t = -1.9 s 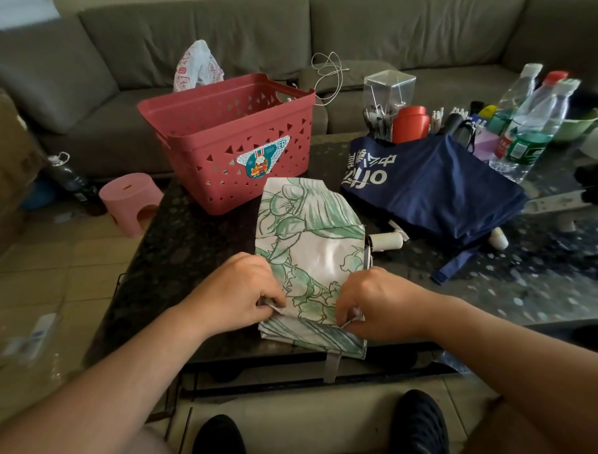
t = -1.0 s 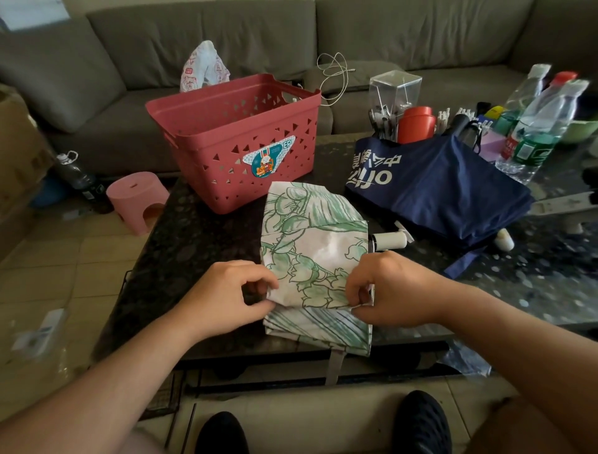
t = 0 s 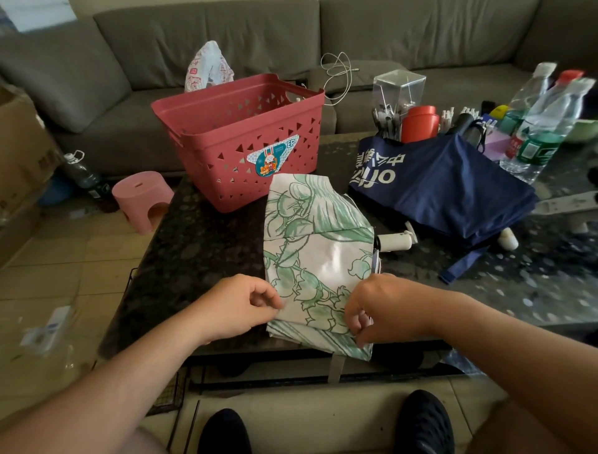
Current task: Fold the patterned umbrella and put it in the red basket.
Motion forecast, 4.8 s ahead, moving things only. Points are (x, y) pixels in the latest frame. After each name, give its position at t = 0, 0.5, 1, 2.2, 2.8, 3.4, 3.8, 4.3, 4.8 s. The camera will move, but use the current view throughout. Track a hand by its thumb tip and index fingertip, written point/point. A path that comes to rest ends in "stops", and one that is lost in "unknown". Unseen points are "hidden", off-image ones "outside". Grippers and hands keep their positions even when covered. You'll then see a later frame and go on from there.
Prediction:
left hand: (281, 312)/(284, 308) (332, 300)/(333, 254) (335, 305)/(332, 257) (339, 323)/(335, 271) (309, 313)/(320, 288) (277, 241)/(280, 238) (279, 213)/(282, 210) (274, 193)/(274, 198) (269, 198)/(270, 199)
right hand: (358, 342)/(360, 333) (348, 322)/(354, 320) (371, 282)/(348, 222) (328, 287)/(323, 252) (334, 321)/(314, 282) (354, 231)/(346, 226) (343, 219)/(344, 206) (337, 204)/(343, 193) (349, 192)/(349, 191)

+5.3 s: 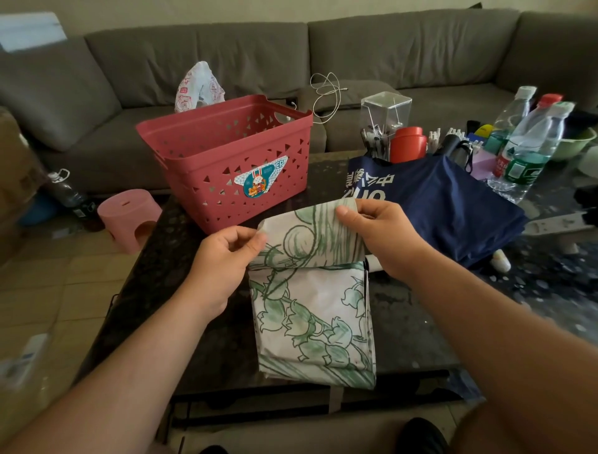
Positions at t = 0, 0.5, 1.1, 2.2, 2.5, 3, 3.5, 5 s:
left hand: (264, 236)/(265, 239) (261, 232)/(267, 238) (257, 225)/(265, 235) (257, 228)/(257, 215) (249, 219)/(255, 213) (259, 225)/(253, 202) (257, 230)/(256, 229) (274, 342)/(281, 338)
right hand: (340, 209)/(334, 217) (335, 223)/(335, 226) (334, 224)/(337, 224) (340, 220)/(346, 218) (341, 221)/(348, 219) (340, 215)/(348, 218) (340, 220)/(351, 196) (361, 314)/(346, 315)

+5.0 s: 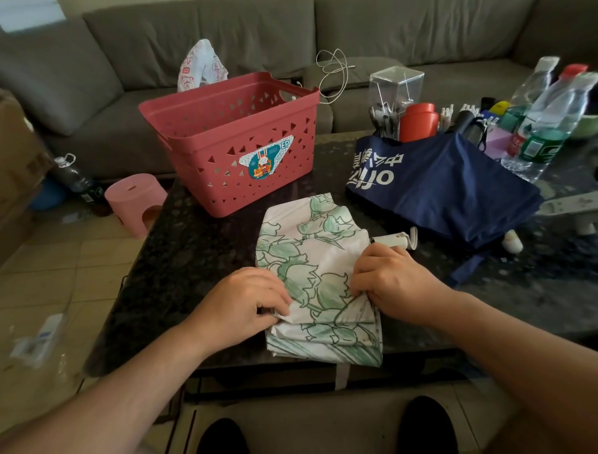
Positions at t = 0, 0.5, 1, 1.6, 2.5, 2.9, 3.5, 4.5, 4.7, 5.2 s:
left hand: (281, 321)/(288, 317) (279, 326)/(272, 306) (271, 313)/(277, 305) (266, 320)/(274, 309) (272, 337)/(269, 339) (268, 343)/(267, 349) (284, 324)/(292, 312) (306, 299)/(316, 276) (319, 309)/(325, 290) (314, 342)/(326, 315)
right hand: (368, 294)/(353, 295) (370, 290)/(353, 295) (342, 335)/(344, 315) (341, 322)/(346, 325) (330, 344)/(336, 339) (333, 343)/(337, 343) (331, 336)/(333, 323) (352, 343)/(355, 340) (335, 320)/(341, 323) (327, 309)/(321, 286)

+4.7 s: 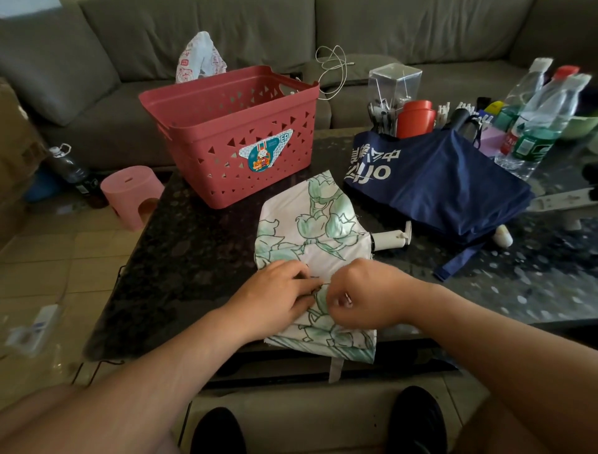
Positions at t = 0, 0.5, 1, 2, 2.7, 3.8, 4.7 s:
left hand: (316, 297)/(322, 279) (311, 328)/(323, 304) (315, 321)/(302, 314) (284, 274)/(283, 253) (280, 212)/(278, 216) (268, 206)/(273, 200) (259, 201)/(264, 204)
right hand: (332, 307)/(337, 311) (324, 297)/(318, 276) (318, 296)/(308, 256) (308, 325)/(291, 284) (324, 255)/(318, 254) (338, 197)/(351, 171) (338, 183)/(340, 181)

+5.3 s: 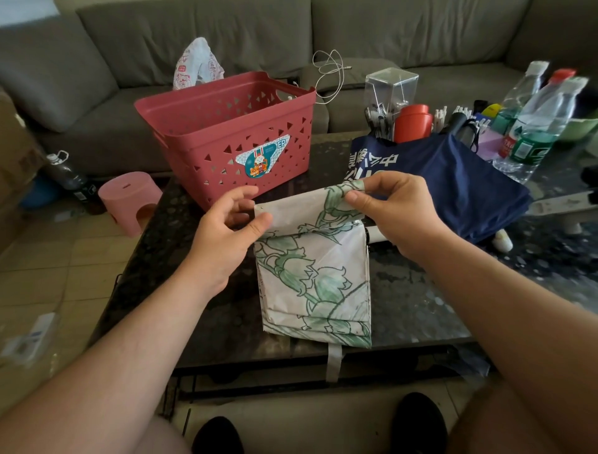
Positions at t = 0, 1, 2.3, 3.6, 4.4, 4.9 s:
left hand: (270, 214)/(259, 191) (253, 205)/(259, 195) (259, 210)/(262, 207) (266, 314)/(274, 312) (273, 308)/(267, 309) (274, 313)/(269, 315)
right hand: (345, 195)/(350, 193) (351, 200)/(361, 201) (337, 231)/(341, 178) (356, 327)/(354, 317) (356, 326)/(360, 317) (356, 328)/(358, 319)

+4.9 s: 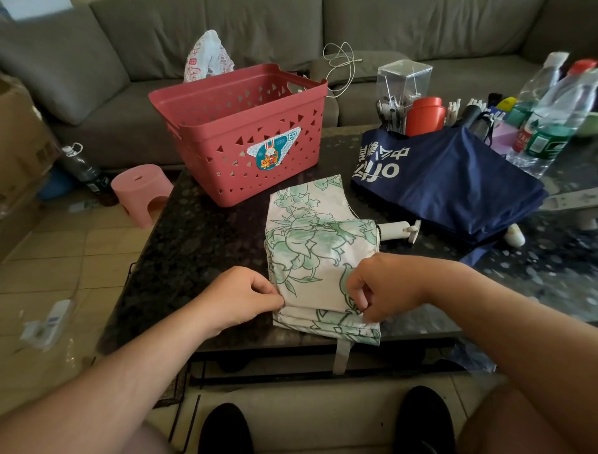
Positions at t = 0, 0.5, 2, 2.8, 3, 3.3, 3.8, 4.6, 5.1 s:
white umbrella with green floral pattern: (322, 257) (322, 258) (321, 256) (319, 257) (323, 259) (324, 265) (324, 274) (327, 282) (326, 284)
left hand: (284, 301)/(280, 304) (285, 302)/(280, 310) (277, 229)/(278, 232) (284, 192)/(287, 193) (283, 199)/(270, 187) (287, 215)/(288, 199) (286, 229)/(284, 220) (283, 285)/(288, 280) (299, 298)/(291, 294)
right hand: (366, 318)/(368, 309) (366, 314)/(369, 313) (335, 272)/(333, 224) (337, 277)/(336, 242) (356, 223)/(366, 206) (352, 211)/(359, 188) (370, 223)/(370, 219) (381, 284)/(377, 275) (381, 292)/(380, 286)

